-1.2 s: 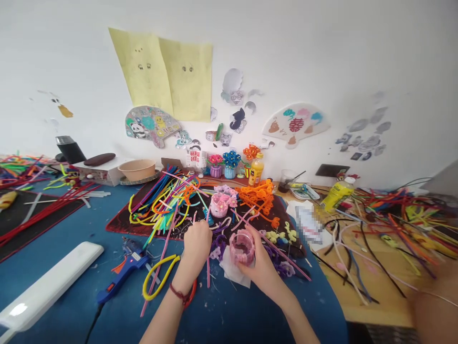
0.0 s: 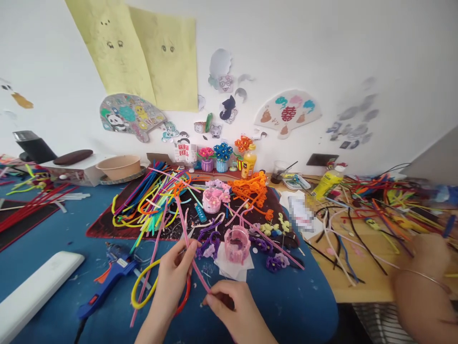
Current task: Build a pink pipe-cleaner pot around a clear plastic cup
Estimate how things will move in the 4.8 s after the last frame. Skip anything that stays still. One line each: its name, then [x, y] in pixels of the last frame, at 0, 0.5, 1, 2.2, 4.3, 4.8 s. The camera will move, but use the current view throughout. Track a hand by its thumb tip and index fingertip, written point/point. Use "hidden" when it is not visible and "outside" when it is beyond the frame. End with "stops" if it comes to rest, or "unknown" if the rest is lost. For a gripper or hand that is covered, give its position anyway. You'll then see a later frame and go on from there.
long pink pipe cleaners: [192, 253] [199, 268] [205, 288] [232, 281] [185, 281] [198, 286]
left hand: [200, 242]/[198, 249] [188, 239]/[196, 249] [203, 261]/[205, 280] unknown
right hand: [203, 297]/[200, 309] [232, 295]/[212, 277] [225, 327]/[219, 317] [232, 266]/[220, 272] unknown

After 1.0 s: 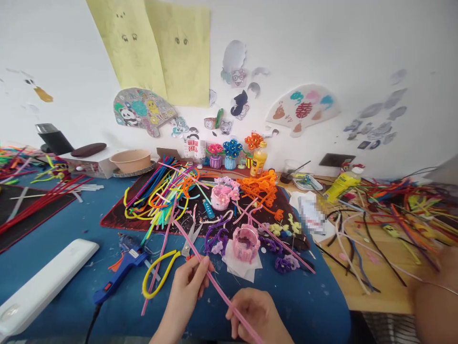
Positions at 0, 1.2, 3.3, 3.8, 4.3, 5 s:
pink pipe-cleaner pot on clear cup: [245, 243] [245, 243] [245, 243] [245, 243] [245, 243] [229, 225]
long pink pipe cleaners: [215, 284] [244, 280] [195, 275] [208, 281] [219, 279] [290, 273]
right hand: [235, 324]/[228, 313] [247, 265]/[232, 269] unknown

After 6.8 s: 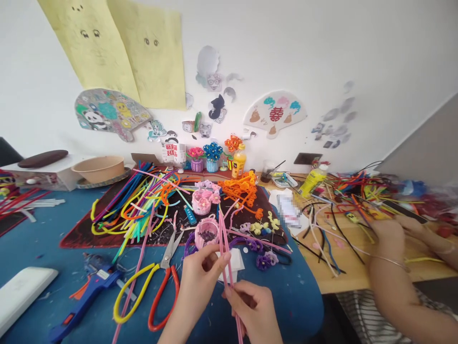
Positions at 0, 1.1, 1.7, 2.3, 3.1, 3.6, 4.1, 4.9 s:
long pink pipe cleaners: [230, 275] [225, 284] [225, 284] [225, 287] [231, 278] [231, 279] [232, 273] [223, 266]
short pink pipe-cleaner piece: [222, 247] [222, 254] [222, 254] [223, 263] [217, 241] [216, 240] [214, 236] [190, 236]
left hand: [231, 253]/[225, 261] [230, 247]/[224, 260] [225, 247]/[225, 253] [223, 232]/[222, 239] [209, 207]/[206, 213] [208, 206]/[206, 210] [204, 209]/[205, 216] [158, 268]/[157, 277]
right hand: [225, 283]/[220, 302] [223, 289]/[214, 307] [223, 290]/[214, 314] [223, 303]/[214, 324] [228, 274]/[220, 288] [228, 273]/[217, 289] [229, 266]/[219, 283] [220, 258]/[212, 273]

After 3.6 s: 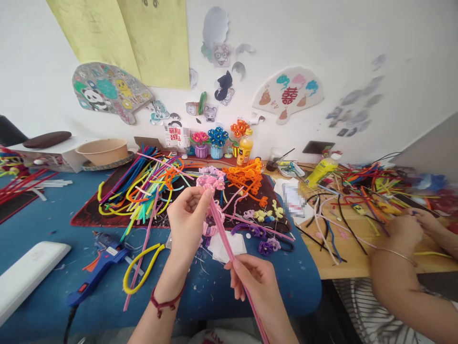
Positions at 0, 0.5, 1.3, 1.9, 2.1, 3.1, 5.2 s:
scissors with yellow and red handles: [168, 246] [168, 246] [168, 246] [168, 244] [168, 242] [188, 270] [162, 246]
long pink pipe cleaners: [234, 263] [234, 257] [226, 249] [227, 243] [227, 241] [218, 230] [244, 262]
short pink pipe-cleaner piece: [220, 226] [217, 221] [192, 215] stops
left hand: [213, 191]/[210, 195] [207, 194]/[209, 202] [162, 249]/[162, 257] [167, 264]/[157, 270] [164, 261]/[161, 269] [195, 296]/[176, 308] [161, 267]/[158, 267]
right hand: [231, 257]/[220, 271] [232, 251]/[221, 265] [223, 243]/[215, 256] [225, 237]/[217, 251] [225, 234]/[217, 248] [218, 230]/[216, 246] [227, 222]/[220, 235]

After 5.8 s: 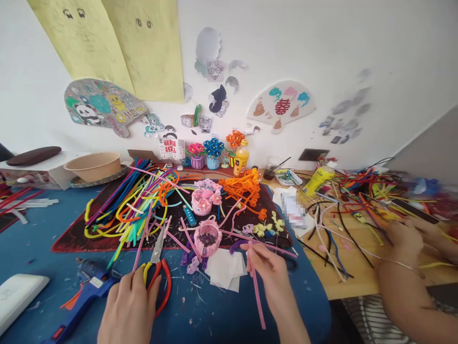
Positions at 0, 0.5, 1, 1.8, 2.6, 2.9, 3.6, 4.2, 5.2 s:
long pink pipe cleaners: [255, 285] [215, 298] [216, 290] [220, 250] [219, 251] [218, 251] [210, 245] [210, 244] [186, 243]
long pink pipe cleaner: [265, 244] [262, 243] [258, 232] [233, 282] [234, 284] [234, 284] [234, 290] [237, 290] [219, 261]
left hand: [152, 283]/[150, 273] [218, 289]/[214, 304] [218, 276]/[215, 286] [222, 242]/[217, 249] [223, 244]/[220, 251] [222, 245]/[219, 251] [214, 235]/[209, 239] [213, 236]/[210, 239] [142, 291]/[140, 296]
right hand: [248, 247]/[239, 248] [237, 244]/[232, 240] [253, 228]/[250, 233] [228, 271]/[227, 278] [228, 272]/[228, 280] [227, 275]/[227, 282] [228, 282]/[222, 292] [228, 278]/[226, 293] [220, 266]/[215, 279]

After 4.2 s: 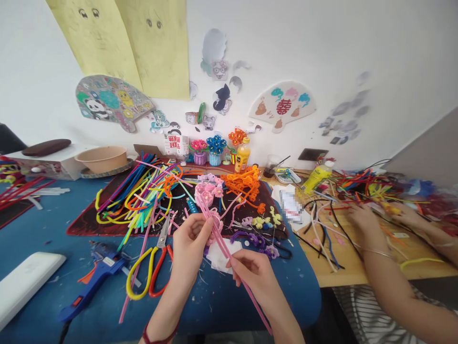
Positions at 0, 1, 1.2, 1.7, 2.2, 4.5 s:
scissors with yellow and red handles: [161, 243] [158, 246] [153, 248] [171, 265] [191, 275] hidden
long pink pipe cleaners: [213, 227] [190, 228] stops
long pink pipe cleaner: [235, 268] [220, 245] [219, 243] [219, 233] [218, 236] [199, 241]
left hand: [216, 220]/[213, 223] [150, 269]/[148, 274] [146, 273]/[140, 277] [177, 291]/[173, 271] [193, 298]/[191, 282] unknown
right hand: [228, 256]/[226, 270] [221, 247]/[216, 260] [220, 244]/[215, 256] [218, 233]/[211, 241] [216, 236]/[212, 249] [196, 237]/[192, 250]

